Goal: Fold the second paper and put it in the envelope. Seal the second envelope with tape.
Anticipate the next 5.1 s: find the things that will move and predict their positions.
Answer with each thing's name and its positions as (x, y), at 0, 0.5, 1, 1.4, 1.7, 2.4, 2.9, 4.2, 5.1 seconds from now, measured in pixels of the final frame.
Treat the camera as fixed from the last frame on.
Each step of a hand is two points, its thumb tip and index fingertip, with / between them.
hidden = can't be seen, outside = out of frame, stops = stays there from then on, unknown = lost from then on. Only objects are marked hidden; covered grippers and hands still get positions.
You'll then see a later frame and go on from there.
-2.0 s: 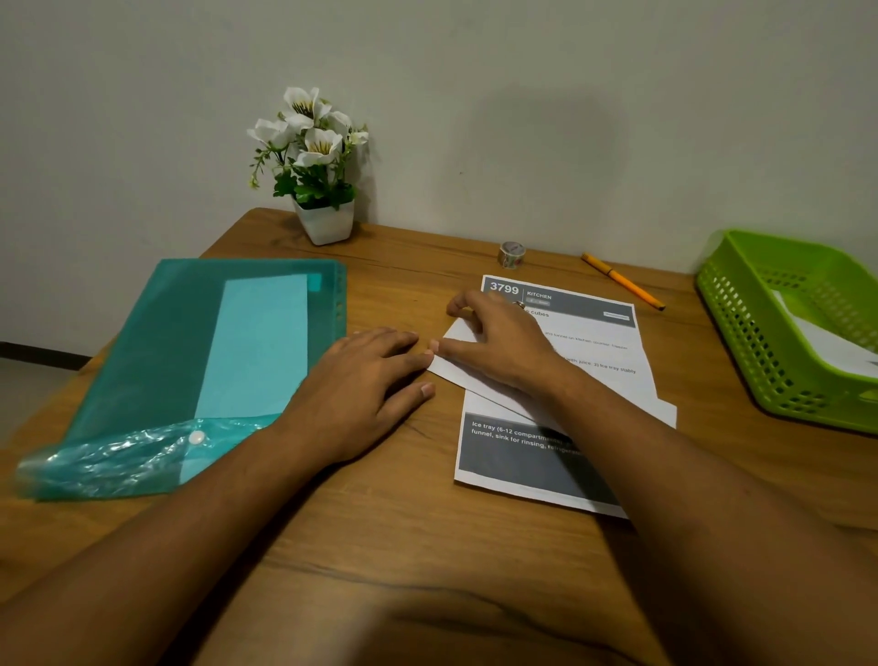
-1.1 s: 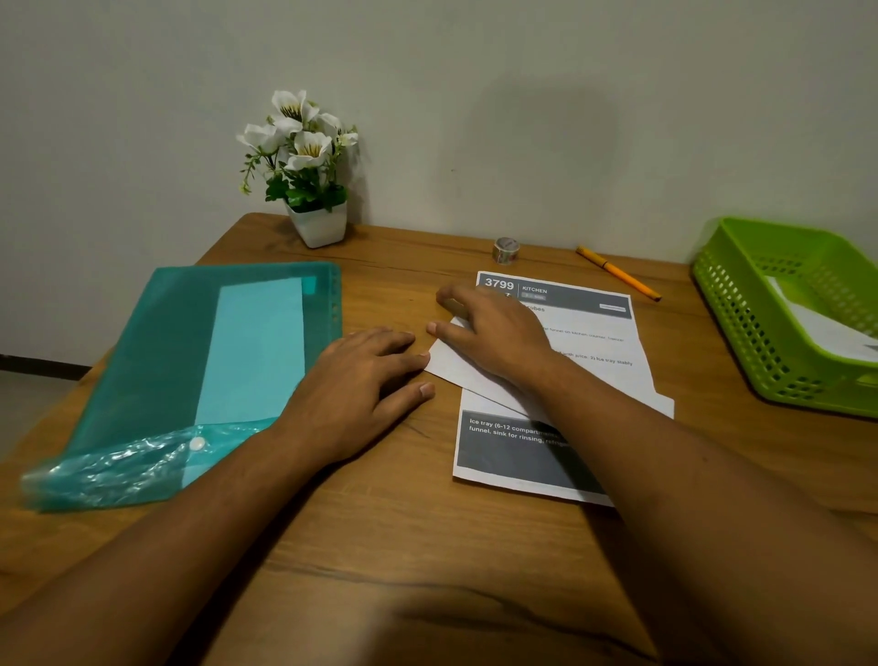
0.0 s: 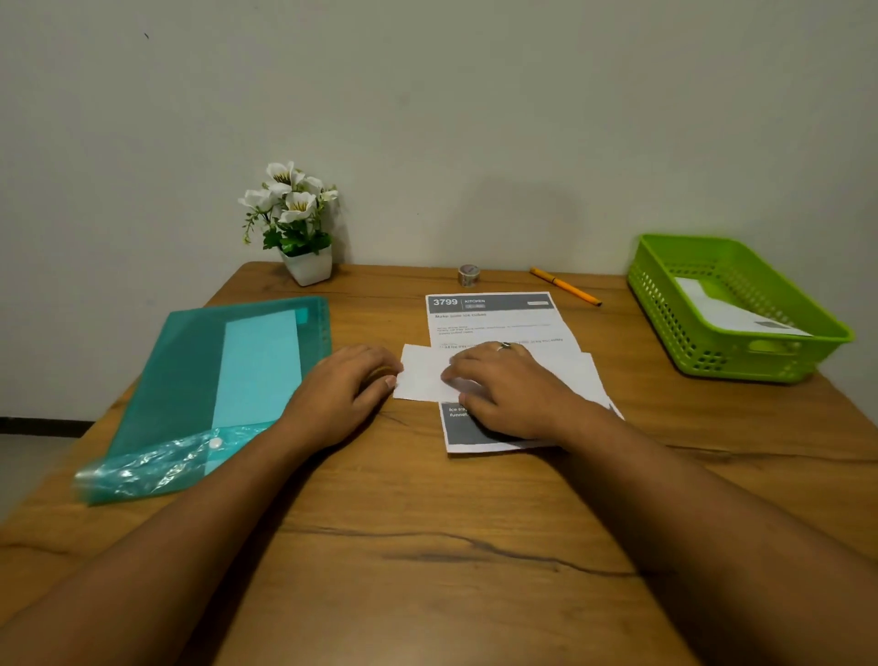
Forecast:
small roll of patterned tape: (469, 275) (469, 275) (469, 275) (469, 275) (470, 275) (518, 332) (511, 350) (512, 359) (511, 357)
left hand: (393, 376)/(400, 368) (404, 384)/(404, 360) (414, 382)/(409, 359) (466, 305)/(464, 301) (458, 287)/(467, 269) (522, 335)/(511, 338) (515, 354)/(503, 358) (514, 361)/(504, 358) (508, 359)/(503, 359)
right hand: (458, 389)/(443, 371) (452, 390)/(440, 373) (540, 369)/(559, 331) (539, 369)/(558, 330) (541, 369)/(557, 332) (541, 368)/(558, 331) (514, 355)/(524, 356) (526, 358)/(524, 359) (523, 366)/(525, 362)

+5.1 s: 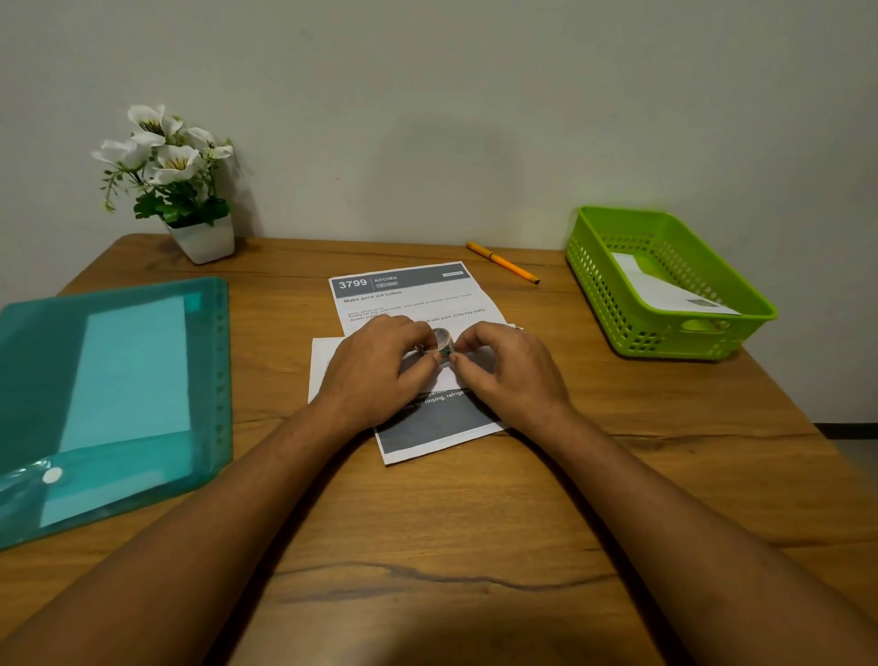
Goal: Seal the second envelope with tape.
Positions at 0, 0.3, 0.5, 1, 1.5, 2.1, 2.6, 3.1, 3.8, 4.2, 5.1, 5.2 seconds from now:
small roll of patterned tape: (442, 345) (439, 344) (438, 343) (438, 344) (440, 342) (442, 341) (441, 343) (443, 346) (410, 272) (398, 252) stops
small piece of patterned tape: hidden hidden hidden hidden hidden hidden hidden (457, 349) (484, 322) (481, 324) (466, 331) (470, 335)
left hand: (437, 348)/(433, 347) (432, 346)/(432, 347) (442, 348)/(431, 353) (440, 344)/(431, 356) (440, 344)/(435, 351) (439, 341)/(435, 352) (440, 345)/(434, 354) (439, 343)/(436, 347) (415, 278)/(405, 285) (393, 250)/(398, 249) (463, 324)/(466, 339) (464, 326)/(465, 337)
right hand: (454, 354)/(457, 350) (446, 361)/(455, 353) (448, 358)/(456, 353) (453, 356)/(455, 353) (455, 356)/(458, 358) (451, 358)/(455, 340) (460, 355)/(458, 355) (462, 352)/(465, 353) (486, 335)/(489, 337) (482, 339)/(487, 343) (473, 344)/(474, 342) (486, 334)/(487, 326)

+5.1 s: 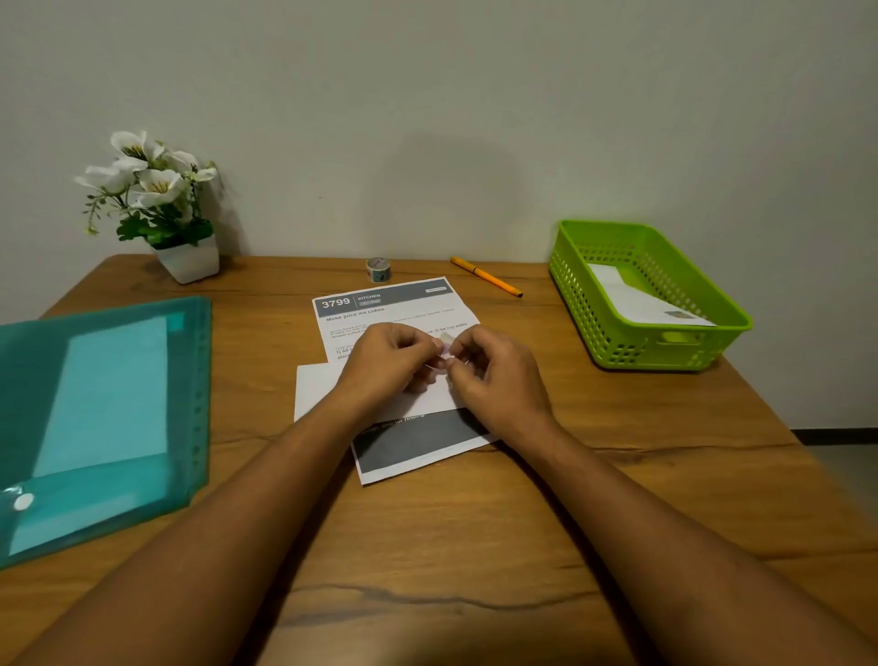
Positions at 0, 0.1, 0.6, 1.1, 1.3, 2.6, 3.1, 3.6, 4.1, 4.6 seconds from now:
small piece of patterned tape: (444, 347) (449, 351) (472, 338) (469, 349) (462, 356) stops
left hand: (442, 340)/(445, 355) (442, 342)/(444, 353) (440, 348)/(441, 328) (447, 363)/(443, 331) (447, 362)/(442, 331) (446, 360)/(461, 343) (443, 359)/(442, 330) stops
right hand: (453, 360)/(453, 358) (465, 349)/(465, 342) (484, 337)/(482, 338) (475, 340)/(487, 349) (475, 347)/(480, 359) (482, 351)/(482, 359) (497, 342)/(510, 350) (453, 353)/(497, 337) (480, 348)/(501, 344) (494, 346)/(501, 344)

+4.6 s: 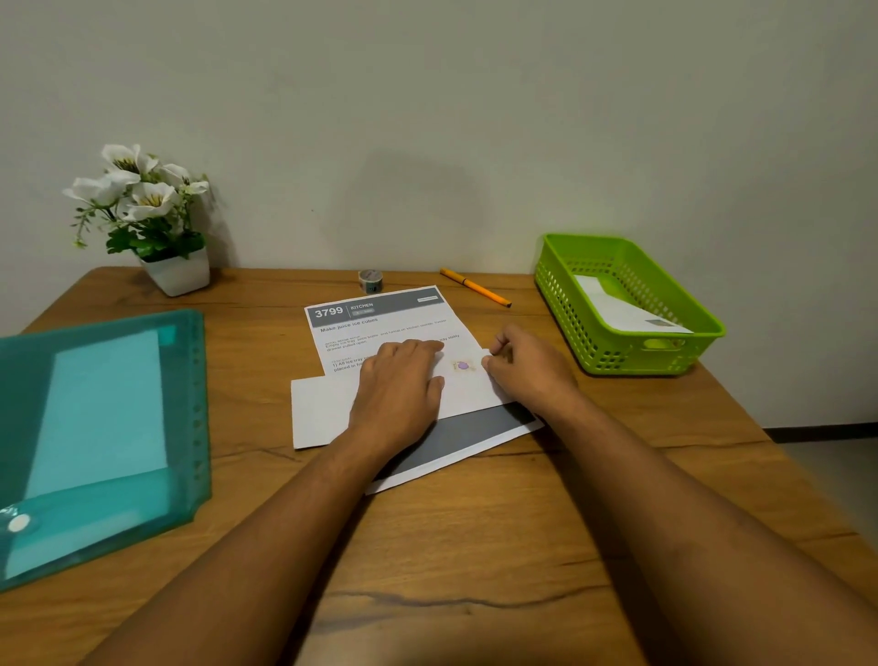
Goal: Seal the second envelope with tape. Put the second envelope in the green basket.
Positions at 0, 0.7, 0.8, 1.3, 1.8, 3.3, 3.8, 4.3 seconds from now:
white envelope: (399, 395) (387, 392) (386, 392) (388, 394) (391, 370) (660, 298) (642, 311) (642, 311)
printed paper sheet with grey bands: (403, 376) (403, 376) (403, 376) (403, 376) (403, 376) (403, 376) (403, 376) (391, 396)
small piece of patterned tape: (464, 365) (450, 366) (451, 366) (448, 366) (470, 344) (694, 319) (669, 318) (669, 318)
left hand: (445, 370)/(439, 336) (331, 406)/(307, 373) (333, 406)/(305, 382) (336, 422)/(314, 380) (299, 364)/(302, 333) (577, 303)/(564, 328) (465, 318)/(463, 328) (369, 370)/(346, 329)
right hand: (487, 354)/(493, 353) (465, 391)/(489, 353) (464, 395)/(489, 354) (463, 399)/(486, 360) (489, 358)/(500, 336) (711, 336)/(712, 344) (624, 328)/(647, 359) (373, 383)/(395, 382)

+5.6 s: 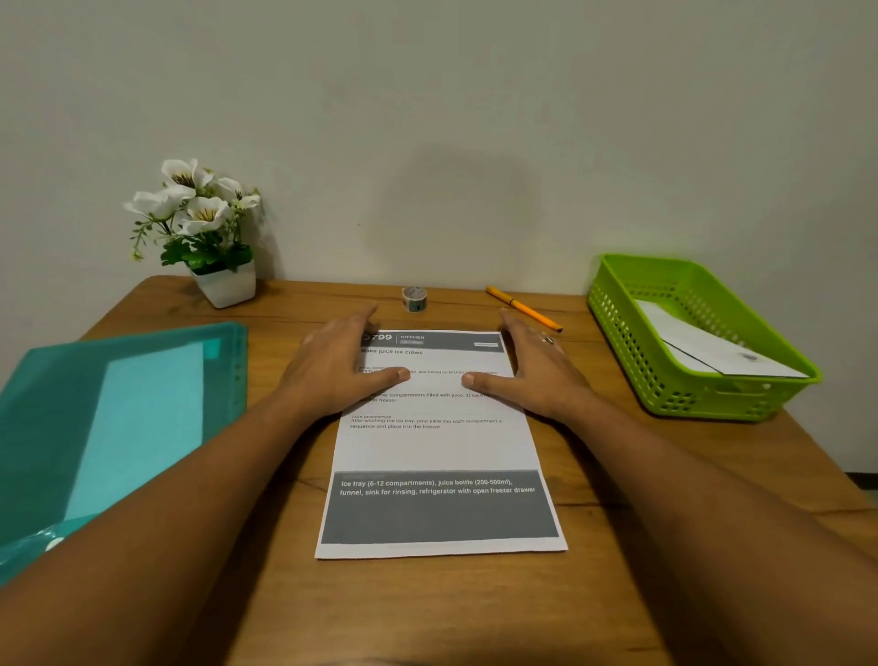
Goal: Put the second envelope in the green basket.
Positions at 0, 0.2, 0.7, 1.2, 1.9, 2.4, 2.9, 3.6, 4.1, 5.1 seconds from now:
printed paper sheet with grey bands: (438, 426) (436, 423) (434, 423) (445, 421) (449, 436) (446, 434) (452, 445) (468, 470) (462, 438) (457, 429)
left hand: (411, 369)/(377, 300) (412, 370)/(380, 299) (404, 370)/(362, 279) (371, 364)/(376, 348) (421, 375)/(406, 353) (417, 377)/(404, 350) (433, 401)/(408, 360) (441, 432)/(414, 371) (432, 403)/(441, 380) (444, 399)/(453, 356)
right hand: (463, 373)/(501, 313) (460, 377)/(504, 311) (508, 375)/(503, 350) (515, 364)/(521, 343) (459, 381)/(476, 351) (461, 383)/(468, 360) (458, 403)/(465, 357) (470, 431)/(472, 356) (483, 391)/(472, 366) (453, 396)/(460, 354)

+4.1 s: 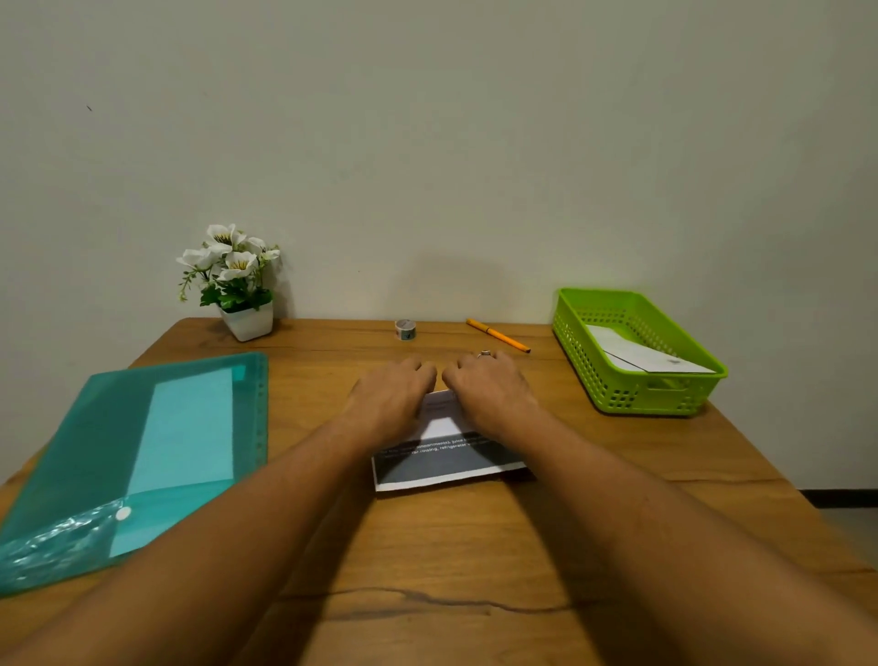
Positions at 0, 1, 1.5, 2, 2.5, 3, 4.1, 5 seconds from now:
printed paper sheet with grey bands: (444, 434) (441, 429) (445, 429) (436, 430) (453, 429) (449, 428) (438, 408) (433, 399)
left hand: (419, 406)/(426, 386) (428, 401)/(437, 371) (402, 393)/(391, 362) (418, 393)/(411, 362) (448, 405)/(436, 370) (424, 420)/(414, 383) (419, 405)/(429, 383) (428, 392)/(430, 363)
right hand: (461, 396)/(452, 377) (437, 402)/(443, 371) (469, 400)/(493, 370) (434, 407)/(455, 372) (461, 402)/(484, 370) (466, 420)/(476, 378) (460, 397)/(454, 385) (434, 395)/(446, 366)

